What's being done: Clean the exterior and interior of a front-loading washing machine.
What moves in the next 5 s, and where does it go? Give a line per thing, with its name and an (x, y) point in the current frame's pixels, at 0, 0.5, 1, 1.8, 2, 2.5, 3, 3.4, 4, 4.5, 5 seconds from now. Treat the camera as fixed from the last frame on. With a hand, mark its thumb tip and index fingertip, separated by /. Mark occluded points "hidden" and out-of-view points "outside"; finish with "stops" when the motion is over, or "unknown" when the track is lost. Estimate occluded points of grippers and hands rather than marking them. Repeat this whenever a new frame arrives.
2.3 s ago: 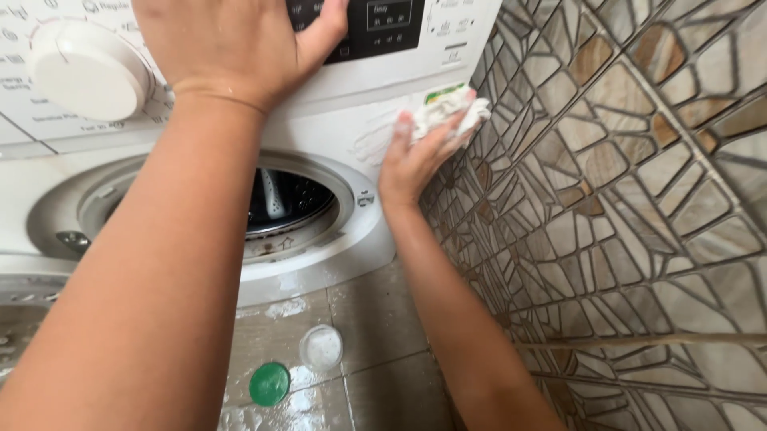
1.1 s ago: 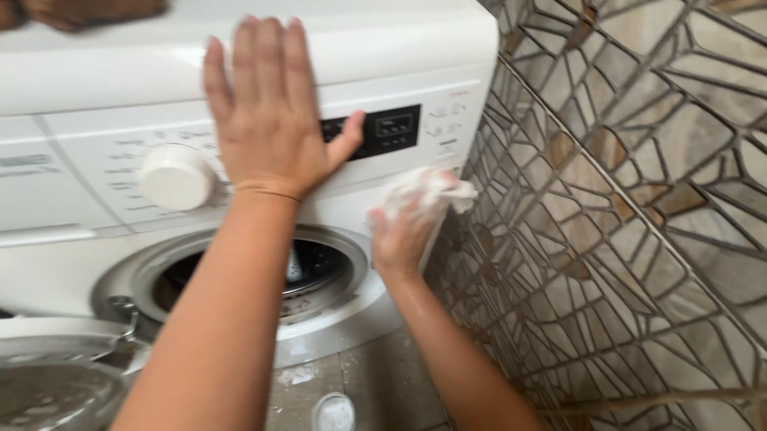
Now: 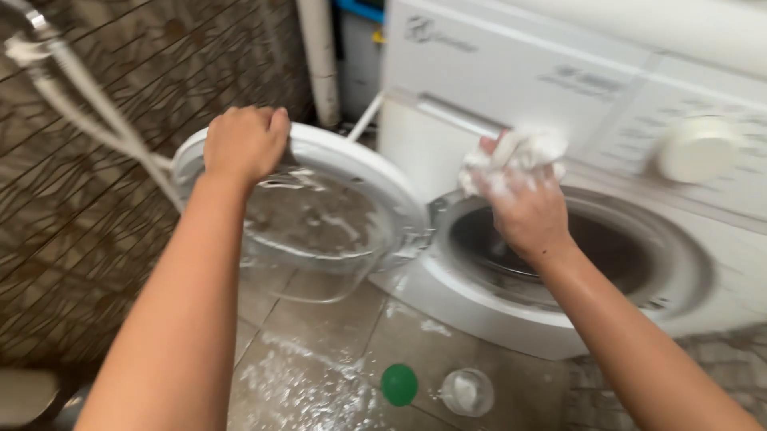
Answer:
white soapy cloth: (518, 158) (277, 130) (291, 123) (392, 114) (476, 170) (566, 286) (535, 285) (489, 265) (523, 280) (495, 269) (462, 245)
round glass washing machine door: (306, 215) (322, 214) (324, 210) (324, 218) (320, 217) (298, 214) stops
left hand: (281, 113)/(276, 128) (235, 116)/(242, 135) (236, 120)/(242, 135) (235, 122)/(242, 137) (237, 124)/(242, 139) (261, 218)/(271, 212) (466, 288)/(476, 267) (470, 296)/(479, 276) (474, 294)/(480, 278) (480, 310)/(485, 282) (455, 312)/(472, 284)
right hand: (494, 189)/(473, 165) (290, 148)/(279, 117) (294, 135)/(301, 112) (398, 129)/(382, 106) (464, 178)/(454, 157) (542, 287)/(546, 282) (527, 290)/(528, 284) (491, 275)/(490, 264) (530, 272)/(533, 271) (514, 280)/(510, 274) (463, 223)/(455, 227)

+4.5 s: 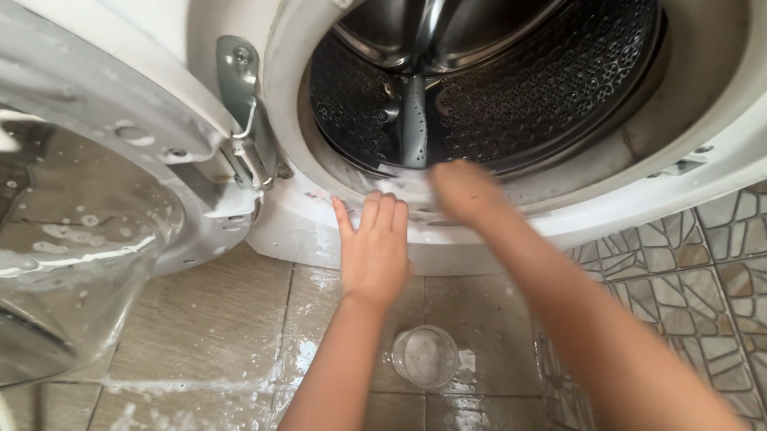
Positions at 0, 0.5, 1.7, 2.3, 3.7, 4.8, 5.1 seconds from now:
white soapy cloth: (411, 187) (352, 164) (360, 172) (372, 174) (345, 182) (422, 255) (408, 292)
left hand: (402, 258)/(399, 212) (346, 294)/(361, 230) (319, 199)/(278, 167) (232, 97)/(239, 55) (284, 131)/(230, 50) (356, 283)/(305, 238) (407, 341)/(399, 312)
right hand: (442, 193)/(434, 186) (341, 126)/(333, 138) (373, 153)/(360, 144) (390, 147)/(364, 152) (336, 164)/(333, 163) (441, 229)/(407, 200) (420, 302)/(389, 261)

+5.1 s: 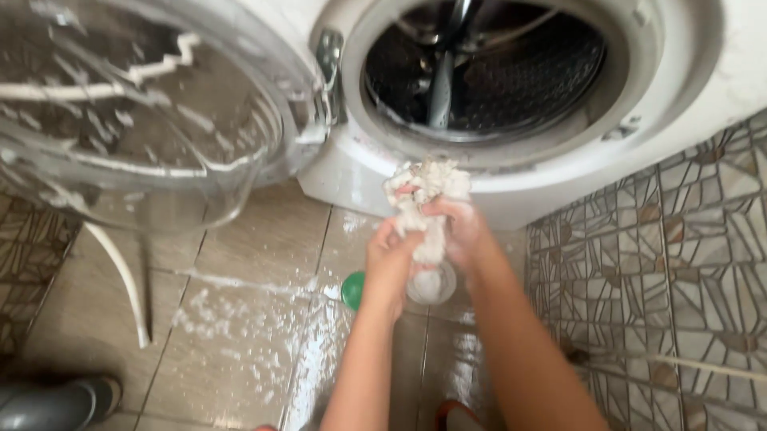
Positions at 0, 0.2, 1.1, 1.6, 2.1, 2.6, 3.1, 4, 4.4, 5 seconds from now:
white soapy cloth: (424, 201) (427, 214) (444, 173) (484, 136) (502, 131) (449, 154) (460, 142) (381, 114) (384, 84) (476, 22)
left hand: (420, 229)/(417, 216) (392, 219)/(400, 208) (425, 222)/(407, 183) (400, 155)/(401, 136) (398, 157)/(396, 144) (401, 158)/(401, 146) (399, 161)/(414, 126) (408, 60)/(428, 36) (428, 56)/(467, 23) (460, 0)/outside
right hand: (431, 207)/(414, 182) (430, 220)/(418, 192) (456, 171)/(449, 152) (492, 136)/(508, 136) (478, 143)/(498, 146) (446, 151)/(454, 155) (455, 138)/(457, 138) (384, 119)/(374, 107) (382, 32)/(368, 18) outside

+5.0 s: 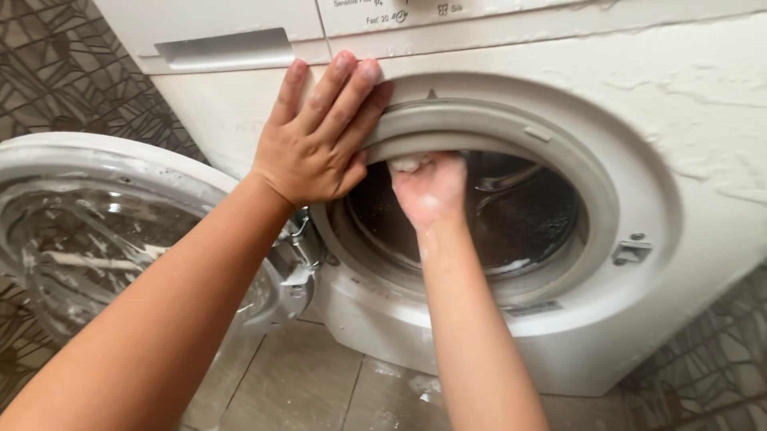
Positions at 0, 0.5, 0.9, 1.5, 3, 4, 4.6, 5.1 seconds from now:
white soapy cloth: (411, 162) (466, 190) (459, 181) (411, 181) (399, 159) (363, 246) (384, 264) (360, 255)
left hand: (357, 146)/(382, 80) (358, 166)/(370, 83) (368, 125)/(376, 90) (363, 136)/(374, 89) (345, 136)/(346, 75) (286, 101)/(289, 63) (220, 111)/(240, 69) (346, 284)/(347, 230)
right hand: (430, 135)/(427, 126) (477, 198)/(473, 179) (480, 195)/(472, 171) (428, 161)/(422, 138) (384, 168)/(396, 137) (371, 250)/(360, 239) (407, 262)/(393, 224) (388, 246)/(379, 222)

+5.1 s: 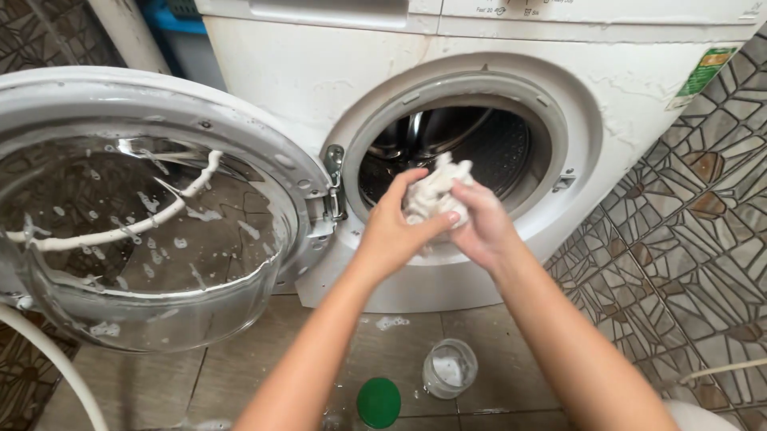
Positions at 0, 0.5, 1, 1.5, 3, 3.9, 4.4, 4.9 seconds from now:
white soapy cloth: (436, 195) (426, 217) (442, 240) (446, 222) (489, 222) (477, 60) (356, 129) (340, 148)
round glass washing machine door: (150, 210) (150, 210) (150, 210) (150, 210) (150, 210) (150, 210) (100, 211) (101, 213)
left hand: (448, 214)/(425, 175) (412, 209)/(413, 207) (437, 248)/(435, 243) (417, 250)/(409, 235) (375, 354)/(378, 341) (363, 130)/(361, 121) (304, 146)/(302, 140) (302, 143)/(299, 142)
right hand: (458, 186)/(438, 170) (452, 206)/(445, 193) (460, 206)/(450, 205) (479, 203)/(469, 195) (501, 194)/(487, 198) (496, 82)/(486, 53) (362, 137)/(355, 121) (350, 148)/(341, 138)

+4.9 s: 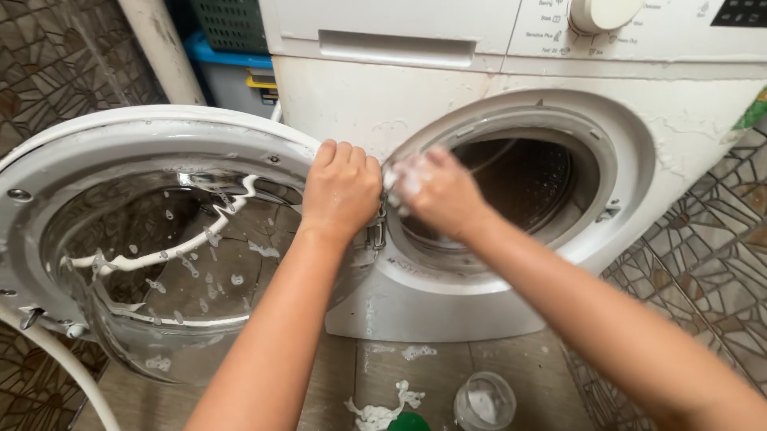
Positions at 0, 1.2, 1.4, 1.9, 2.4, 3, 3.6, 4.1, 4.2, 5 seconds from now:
white soapy cloth: (401, 180) (407, 179) (400, 199) (399, 207) (428, 172) (576, 149) (603, 215) (633, 224) (633, 223) (608, 177)
round glass washing machine door: (174, 245) (165, 246) (160, 250) (166, 250) (174, 256) (349, 236) stops
left hand: (367, 175)/(363, 174) (366, 176)/(362, 177) (368, 177)/(363, 176) (368, 178)/(363, 177) (370, 176)/(365, 178) (411, 175)/(417, 162) (515, 122)/(524, 116) (515, 121)/(526, 119) (514, 121)/(527, 118) (510, 122)/(523, 124)
right hand: (412, 179)/(403, 170) (408, 187)/(401, 174) (396, 201)/(394, 185) (399, 219)/(393, 206) (433, 168)/(427, 158) (578, 141)/(587, 115) (604, 216)/(617, 200) (625, 212)/(652, 199) (629, 208)/(646, 196) (602, 180)/(619, 156)

